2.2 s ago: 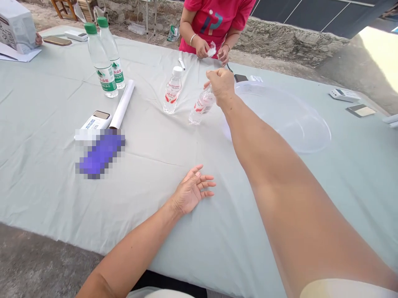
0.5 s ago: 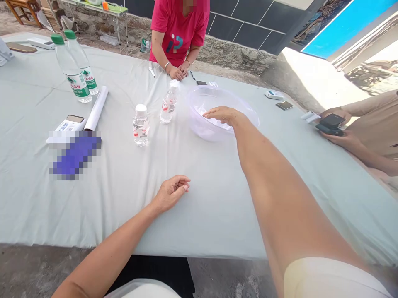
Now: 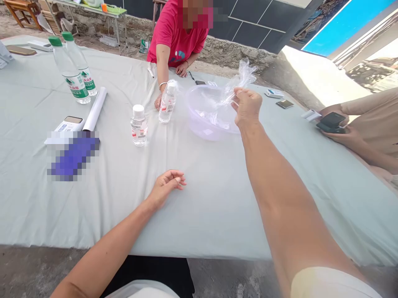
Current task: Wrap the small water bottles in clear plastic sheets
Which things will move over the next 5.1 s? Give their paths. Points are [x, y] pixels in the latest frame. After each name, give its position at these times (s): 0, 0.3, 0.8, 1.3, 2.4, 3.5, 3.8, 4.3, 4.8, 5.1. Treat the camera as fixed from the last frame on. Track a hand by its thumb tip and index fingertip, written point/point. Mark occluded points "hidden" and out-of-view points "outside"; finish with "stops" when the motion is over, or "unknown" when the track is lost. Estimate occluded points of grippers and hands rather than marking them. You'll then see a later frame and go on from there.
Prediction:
clear plastic sheet: hidden [196, 142] [173, 170] [174, 174] [185, 167] [174, 171] [177, 174] [178, 179] stops
left hand: [183, 178]/[183, 176] [168, 162]/[173, 163] [165, 164]/[163, 164] [149, 159]/[153, 157] [179, 170]/[172, 170] [132, 169]/[128, 162] [162, 172]/[168, 166] [164, 206]/[167, 170] unknown

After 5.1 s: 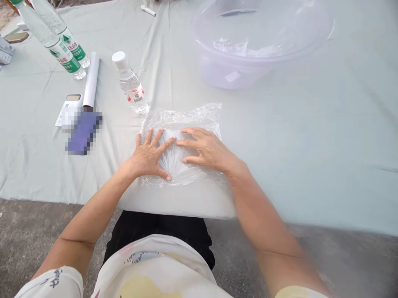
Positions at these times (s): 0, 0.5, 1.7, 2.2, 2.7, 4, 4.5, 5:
small water bottle with red label: [131, 84] [131, 84] [138, 115] [154, 147] [151, 149] [162, 147] [185, 141] [204, 144]
clear plastic sheet: [183, 145] [180, 144] [183, 144] [185, 146] [181, 154] [189, 153] [199, 146] [205, 141]
left hand: [171, 182]/[173, 139] [168, 180]/[171, 136] [147, 111]/[144, 117] [162, 143]/[146, 141] [143, 180]/[137, 183] [169, 180]/[173, 180] [212, 184]/[214, 172] [236, 196]/[235, 174]
right hand: [186, 155]/[182, 144] [189, 144]/[187, 128] [176, 153]/[172, 139] [178, 151]/[173, 139] [174, 123]/[165, 122] unknown

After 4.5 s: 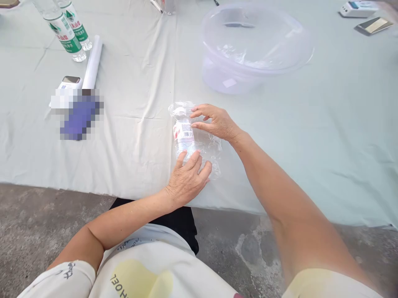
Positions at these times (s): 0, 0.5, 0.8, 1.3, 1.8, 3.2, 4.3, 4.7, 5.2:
small water bottle with red label: hidden outside outside outside outside outside [135, 30] [126, 63] [123, 93]
small water bottle with red label: [184, 135] [201, 139] [214, 141] [223, 144] [205, 114] [169, 52] [161, 30] stops
clear plastic sheet: [195, 141] [202, 137] [213, 141] [223, 144] [209, 110] [168, 55] [162, 27] stops
left hand: [205, 175]/[208, 164] [224, 187]/[226, 168] [238, 209]/[236, 201] [231, 171]/[213, 158] [188, 146]/[191, 124] [154, 112]/[169, 116] [164, 115]/[175, 121] [171, 121]/[177, 124] [197, 175]/[203, 164]
right hand: [189, 123]/[189, 119] [193, 126]/[190, 126] [218, 131]/[215, 131] [234, 140]/[233, 138] [212, 126]/[221, 120] [163, 3]/[165, 2] [115, 19]/outside [117, 59]/[117, 56] [106, 78]/[104, 63]

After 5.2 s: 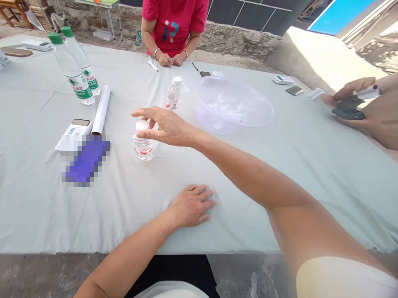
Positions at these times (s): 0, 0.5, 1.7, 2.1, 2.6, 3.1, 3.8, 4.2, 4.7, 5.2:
small water bottle with red label: [144, 142] [145, 139] [145, 139] [145, 139] [145, 139] [145, 139] [145, 139] [145, 139] [145, 139] [180, 155]
clear plastic sheet: hidden [219, 108] [210, 161] [214, 175] [201, 165] [203, 177] [194, 179] [194, 184] [193, 184] [185, 198]
left hand: [211, 217]/[214, 204] [208, 213]/[213, 205] [194, 171]/[192, 172] [190, 166]/[186, 162] [180, 165]/[176, 169] [164, 173]/[158, 173] [173, 199]/[171, 173] [184, 209]/[174, 177] [185, 210]/[176, 177] [191, 213]/[171, 173]
right hand: [135, 135]/[132, 120] [215, 112]/[220, 113] [214, 168]/[199, 161] [197, 172]/[202, 169] [209, 165]/[212, 160] [230, 163]/[234, 159] [227, 164]/[225, 154] [217, 176]/[213, 174] [155, 167]/[159, 139] [181, 146]/[168, 148]

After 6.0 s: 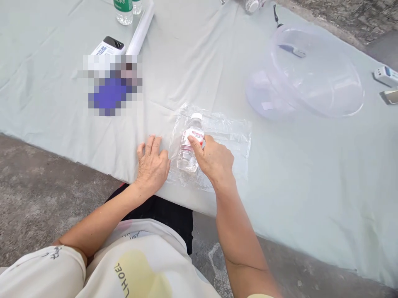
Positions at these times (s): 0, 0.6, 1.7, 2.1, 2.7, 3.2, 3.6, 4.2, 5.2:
small water bottle with red label: [191, 145] hidden [217, 146] [224, 150] [227, 148] [233, 150] [245, 149] [251, 142] [243, 141]
clear plastic sheet: [215, 149] [212, 159] [233, 152] [236, 153] [239, 140] [235, 150] [246, 152] [260, 139] [239, 141]
left hand: [165, 159]/[166, 163] [172, 160]/[172, 166] [231, 183]/[221, 180] [236, 193]/[226, 194] [247, 204]/[236, 198] [258, 179]/[252, 180] [250, 165]/[238, 154] [236, 157]/[247, 135] [203, 122]/[218, 133]

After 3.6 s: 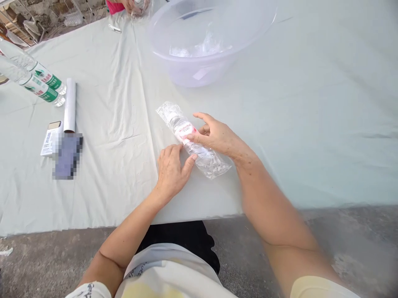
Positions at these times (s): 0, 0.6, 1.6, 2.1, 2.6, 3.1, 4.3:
small water bottle with red label: [190, 138] [184, 132] [165, 143] [122, 76] stops
clear plastic sheet: [192, 141] [188, 126] [161, 144] [123, 78] stops
left hand: [194, 154]/[185, 148] [171, 158]/[168, 133] [136, 143]/[151, 144] [150, 140]/[161, 139] [153, 141]/[162, 141] [155, 141]/[163, 137] [156, 143]/[163, 139]
right hand: [186, 133]/[190, 116] [244, 95]/[232, 97] [124, 127]/[134, 124] [98, 44]/[113, 47] unknown

